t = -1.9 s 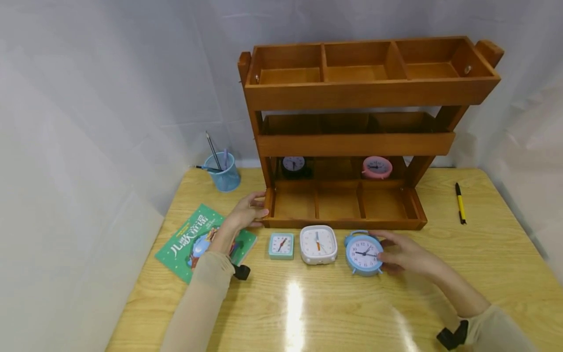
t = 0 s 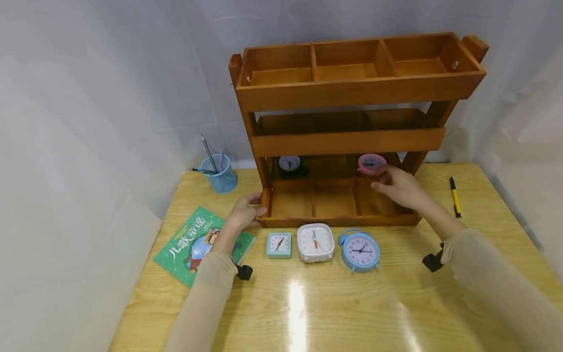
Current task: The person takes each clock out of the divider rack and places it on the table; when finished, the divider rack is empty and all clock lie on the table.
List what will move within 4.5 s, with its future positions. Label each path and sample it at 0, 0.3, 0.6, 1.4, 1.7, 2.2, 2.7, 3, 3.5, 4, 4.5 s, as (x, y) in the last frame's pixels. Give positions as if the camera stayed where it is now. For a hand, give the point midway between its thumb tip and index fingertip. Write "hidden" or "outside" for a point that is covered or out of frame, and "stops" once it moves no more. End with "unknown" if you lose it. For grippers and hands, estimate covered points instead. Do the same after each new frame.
right hand: (363, 179) (359, 172) (354, 167) (352, 167) (353, 164) (352, 162) (351, 161) (361, 151) (365, 152) (367, 149) (361, 148)

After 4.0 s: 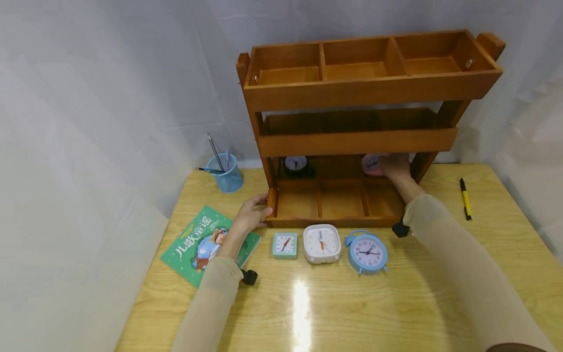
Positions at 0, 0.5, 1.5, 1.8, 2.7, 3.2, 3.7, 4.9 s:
pink twin-bell alarm clock: (373, 164) (372, 164) (374, 162) (372, 162) (370, 175) (374, 184) (379, 194) (408, 237)
right hand: (375, 149) (369, 148) (374, 148) (371, 148) (368, 165) (373, 174) (380, 185) (407, 222)

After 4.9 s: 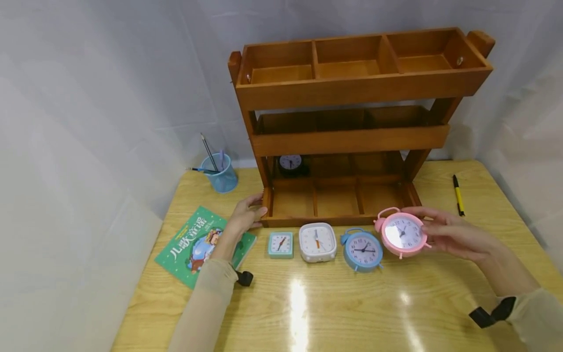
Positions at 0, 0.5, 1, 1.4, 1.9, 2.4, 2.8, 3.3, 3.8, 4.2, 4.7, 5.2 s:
pink twin-bell alarm clock: (403, 234) (408, 242) (403, 245) (402, 246) stops
right hand: (402, 219) (404, 227) (400, 232) (400, 233) (398, 235) (399, 233) (396, 224) (355, 206) (331, 186) (312, 172) (302, 163) (291, 159)

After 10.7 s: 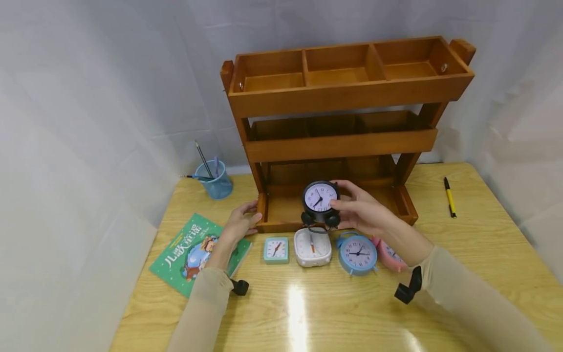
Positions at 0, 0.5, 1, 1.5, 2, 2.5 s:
black twin-bell alarm clock: (320, 198) (328, 236) (320, 276) (315, 299) (312, 305) (312, 304)
right hand: (321, 192) (328, 227) (319, 260) (310, 280) (306, 286) (307, 285)

